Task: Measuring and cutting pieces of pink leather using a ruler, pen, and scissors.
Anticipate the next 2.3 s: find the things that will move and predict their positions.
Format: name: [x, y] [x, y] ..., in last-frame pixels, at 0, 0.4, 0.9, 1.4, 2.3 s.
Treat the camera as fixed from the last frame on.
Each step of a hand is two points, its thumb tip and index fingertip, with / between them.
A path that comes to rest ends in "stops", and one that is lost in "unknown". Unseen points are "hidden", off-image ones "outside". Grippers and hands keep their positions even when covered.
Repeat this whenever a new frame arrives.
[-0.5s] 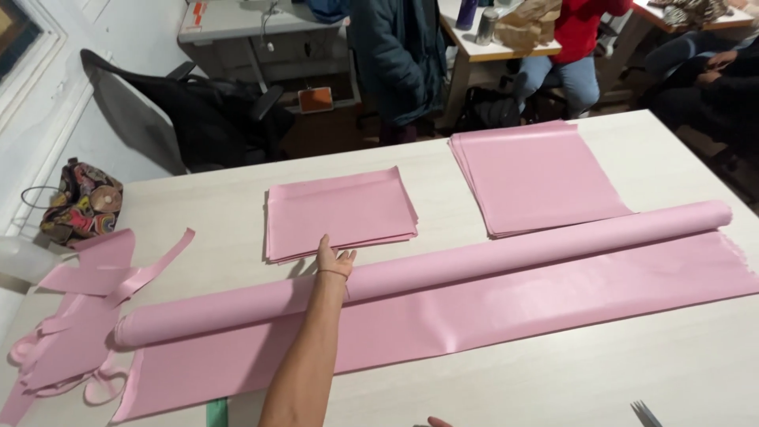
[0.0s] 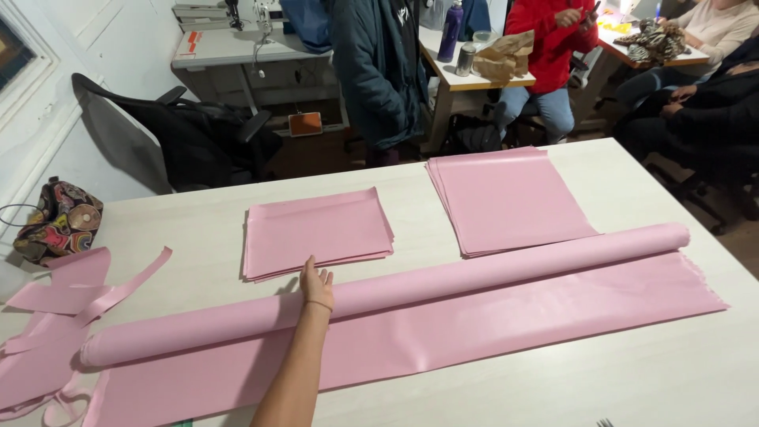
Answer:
roll of pink leather: [401, 289] [378, 303] [385, 332] [420, 323] [420, 323]
green ruler: [183, 423] [183, 423] [183, 423] outside outside
left hand: [311, 256]/[311, 263] [364, 312]/[346, 284] [366, 403]/[347, 357] outside outside

